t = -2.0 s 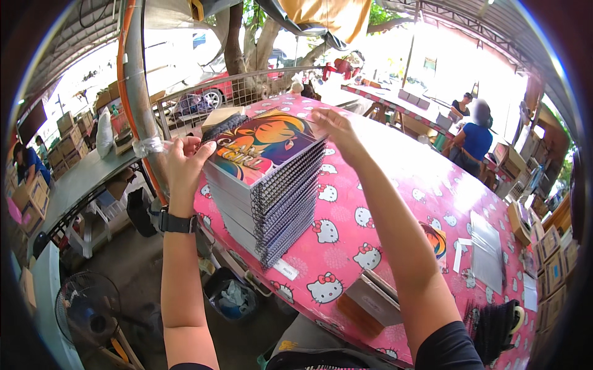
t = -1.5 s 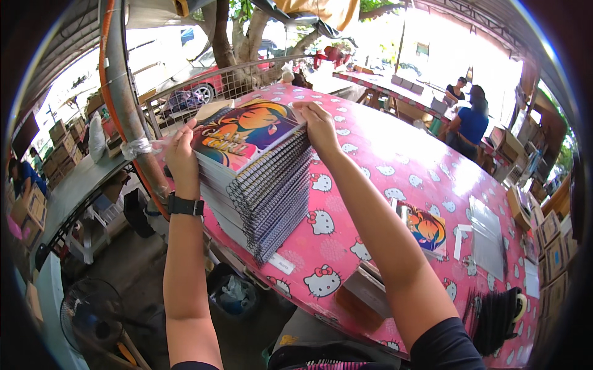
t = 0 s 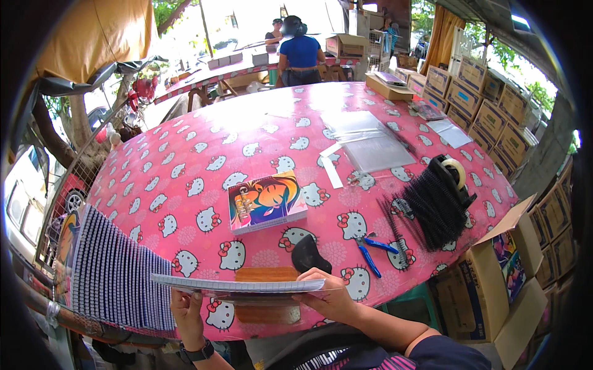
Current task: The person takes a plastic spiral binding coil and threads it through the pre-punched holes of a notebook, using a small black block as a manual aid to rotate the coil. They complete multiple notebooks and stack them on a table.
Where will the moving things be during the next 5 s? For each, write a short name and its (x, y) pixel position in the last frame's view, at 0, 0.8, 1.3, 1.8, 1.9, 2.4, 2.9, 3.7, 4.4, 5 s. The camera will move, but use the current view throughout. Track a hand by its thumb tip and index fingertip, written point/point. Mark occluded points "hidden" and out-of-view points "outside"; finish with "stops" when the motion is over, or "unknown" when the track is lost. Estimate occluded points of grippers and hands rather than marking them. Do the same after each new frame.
colorful cartoon-cover notebook: (239, 286) (245, 289) (253, 289) (255, 290) (249, 288) (249, 286) (256, 283) (247, 288) stops
small curved black block: (309, 255) (309, 255) (309, 255) (309, 255) (309, 255) (304, 252) (302, 265) (297, 267) stops
black plastic spiral coil: hidden hidden hidden hidden hidden hidden hidden (400, 215) (347, 276) (332, 284)
left hand: (197, 293)/(191, 282) (214, 304)/(203, 275) (206, 283)/(204, 273) (204, 284)/(209, 275) (202, 285)/(200, 272) (327, 295)/(300, 269) (313, 294)/(310, 278) (303, 296)/(308, 288) (303, 287)/(300, 281) (304, 290)/(302, 285)
right hand: (295, 297)/(296, 287) (310, 291)/(291, 276) (292, 294)/(287, 284) (289, 294)/(286, 289) (299, 286)/(285, 277) (309, 270)/(310, 238) (331, 291)/(306, 263) (397, 195)/(399, 191) (329, 279)/(310, 265) (325, 284)/(318, 280)

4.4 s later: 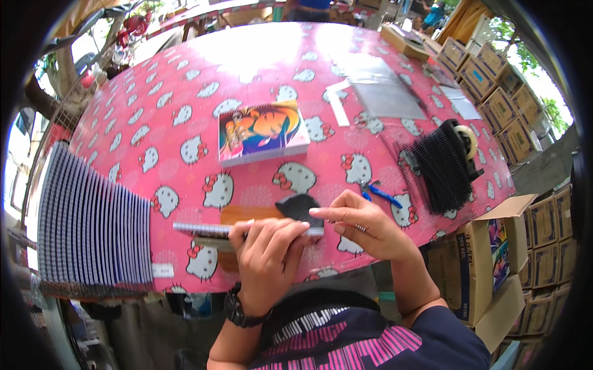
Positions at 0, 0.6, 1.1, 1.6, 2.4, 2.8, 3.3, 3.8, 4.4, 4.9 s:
colorful cartoon-cover notebook: (243, 231) (241, 235) (244, 237) (241, 238) (241, 241) (240, 238) (236, 239) (234, 240) (228, 242) (220, 236)
small curved black block: (300, 209) (300, 209) (300, 209) (303, 221) (317, 217) (323, 243) (298, 231) (281, 215) (271, 239) (258, 230)
black plastic spiral coil: (357, 227) (338, 236) (356, 248) (360, 248) (362, 250) (360, 261) (341, 255) (328, 251) (310, 254) (283, 247)
left hand: (303, 236)/(301, 228) (303, 240)/(303, 233) (315, 254)/(313, 243) (312, 254)/(307, 240) (307, 253)/(301, 243) (288, 255)/(273, 226) (279, 254)/(252, 213) (260, 250)/(227, 208) (234, 247)/(211, 226) (230, 234)/(163, 203)
right hand: (334, 228)/(314, 209) (329, 234)/(322, 228) (321, 234)/(304, 207) (320, 246)/(292, 215) (321, 241)/(305, 208) (345, 253)/(306, 236) (302, 245)/(286, 227) (280, 233)/(274, 212) (269, 248)/(251, 227) (255, 223)/(243, 214)

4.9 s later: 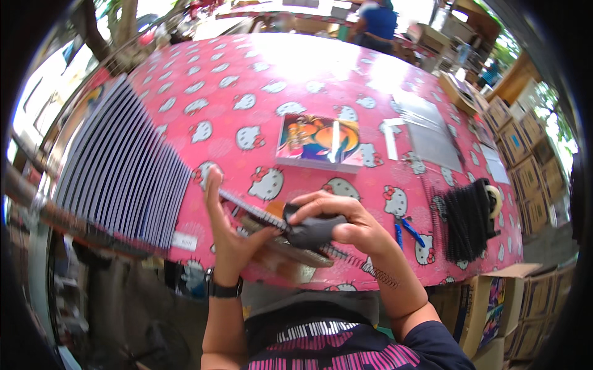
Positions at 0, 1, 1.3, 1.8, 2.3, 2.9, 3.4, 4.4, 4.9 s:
colorful cartoon-cover notebook: (273, 224) (309, 231) (304, 233) (323, 246) (338, 261) (344, 235) (74, 113) (70, 124) (70, 124)
small curved black block: (312, 228) (279, 198) (278, 190) (320, 208) (323, 203) stops
black plastic spiral coil: (332, 251) (329, 237) (315, 231) (330, 246) (350, 263) (282, 198) (196, 112) (100, 134) hidden
left hand: (281, 225)/(226, 175) (242, 206)/(242, 187) (244, 205)/(245, 187) (267, 224)/(265, 202) (331, 254)/(328, 248) (302, 225)/(257, 187) (45, 221)/(39, 206) (36, 241)/(29, 224) (120, 272)/(100, 258)
right hand: (317, 221)/(300, 211) (280, 210)/(274, 193) (275, 194)/(269, 185) (329, 231)/(328, 194) (341, 270)/(343, 247) (383, 234)/(396, 206) outside (242, 104)/(243, 94) (353, 154)/(358, 159)

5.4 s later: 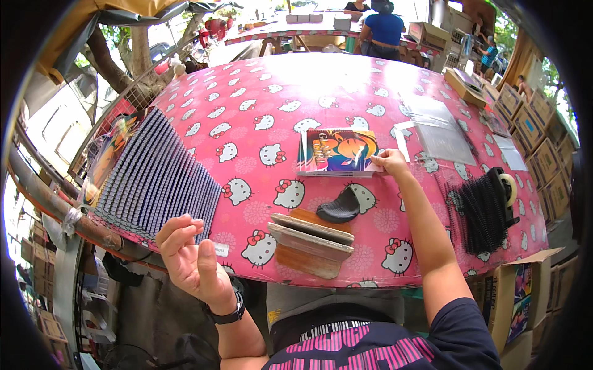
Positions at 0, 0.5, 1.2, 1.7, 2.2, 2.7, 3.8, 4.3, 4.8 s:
colorful cartoon-cover notebook: (340, 151) (321, 202) (278, 235) (291, 239) (295, 240) (302, 234) (299, 231) (295, 232) (294, 233)
small curved black block: (339, 207) (339, 207) (339, 207) (339, 207) (339, 207) (339, 207) (339, 207) (343, 217) (369, 223)
black plastic spiral coil: hidden hidden hidden hidden (452, 196) (399, 228) (379, 261) (380, 265) (394, 259)
left hand: (206, 243)/(189, 228) (269, 206)/(258, 188) (254, 235)/(253, 217) (253, 208)/(254, 199) (252, 207)/(255, 193) (371, 263)/(354, 227) (367, 261)/(366, 249) (361, 261)/(356, 250) (357, 263)/(355, 242)
right hand: (370, 157)/(375, 160) (373, 237)/(384, 230) (345, 262)/(354, 231) (416, 197)/(423, 188) (449, 195)/(453, 189) (393, 235)/(387, 211) (360, 217)/(360, 191) (341, 231)/(341, 207) (389, 228)/(359, 216)

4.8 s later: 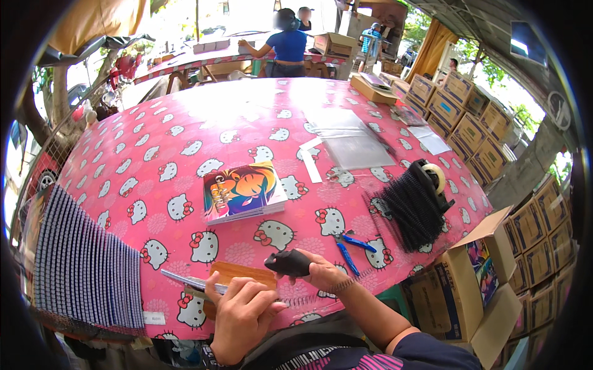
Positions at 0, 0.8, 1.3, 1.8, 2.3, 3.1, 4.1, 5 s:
colorful cartoon-cover notebook: (218, 290) (225, 295) (222, 298) (219, 298) (223, 295) (250, 284) (283, 293) hidden
small curved black block: (288, 264) (276, 273) (260, 271) (244, 276) (232, 276) (209, 277) (231, 250) (231, 250)
black plastic spiral coil: (324, 294) (308, 306) (297, 308) (288, 308) (271, 302) (251, 296) (250, 285) hidden
left hand: (287, 308)/(278, 289) (254, 305)/(226, 275) (229, 305)/(198, 270) (219, 300)/(188, 265) (185, 288)/(159, 266) (183, 278)/(173, 259) (243, 287)/(228, 286) unknown
right hand: (310, 265)/(277, 257) (279, 285)/(273, 268) (264, 286)/(256, 265) (248, 292)/(239, 273) (240, 288)/(225, 271) (218, 283)/(207, 274) (235, 291)/(226, 275) (55, 166)/(62, 143)

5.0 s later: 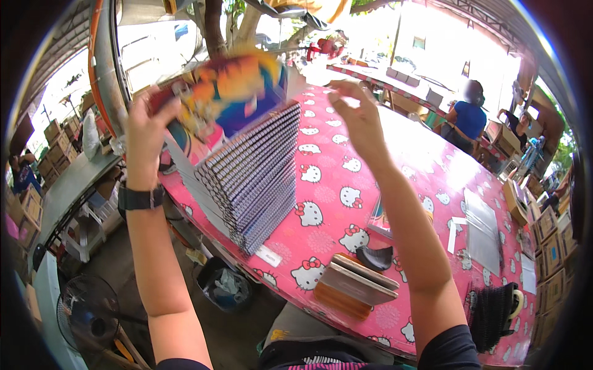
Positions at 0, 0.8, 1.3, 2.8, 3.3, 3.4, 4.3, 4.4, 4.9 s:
colorful cartoon-cover notebook: (222, 100) (253, 109) stops
colorful cartoon-cover notebook: (389, 217) (389, 217) (422, 222) (338, 273) (342, 268) stops
small curved black block: (375, 257) (375, 257) (375, 257) (375, 257) (375, 257) (375, 257) (375, 257) (375, 257) (387, 268)
black plastic spiral coil: hidden hidden hidden (468, 299) (424, 294) (420, 295) (415, 316) stops
left hand: (174, 96)/(160, 89) (120, 169)/(118, 152) (348, 243)/(337, 207) (322, 235)/(328, 224) (405, 297)/(394, 284) (406, 295)/(398, 283) (403, 307)/(405, 302) (407, 307)/(406, 303) (403, 307)/(407, 297)
right hand: (328, 96)/(332, 85) (400, 170)/(402, 165) (443, 241)/(446, 243) (467, 296)/(471, 296) (423, 300)/(421, 284) (419, 301)/(419, 285) (406, 277)/(401, 266) (391, 268)/(390, 253) (377, 282)/(390, 260)

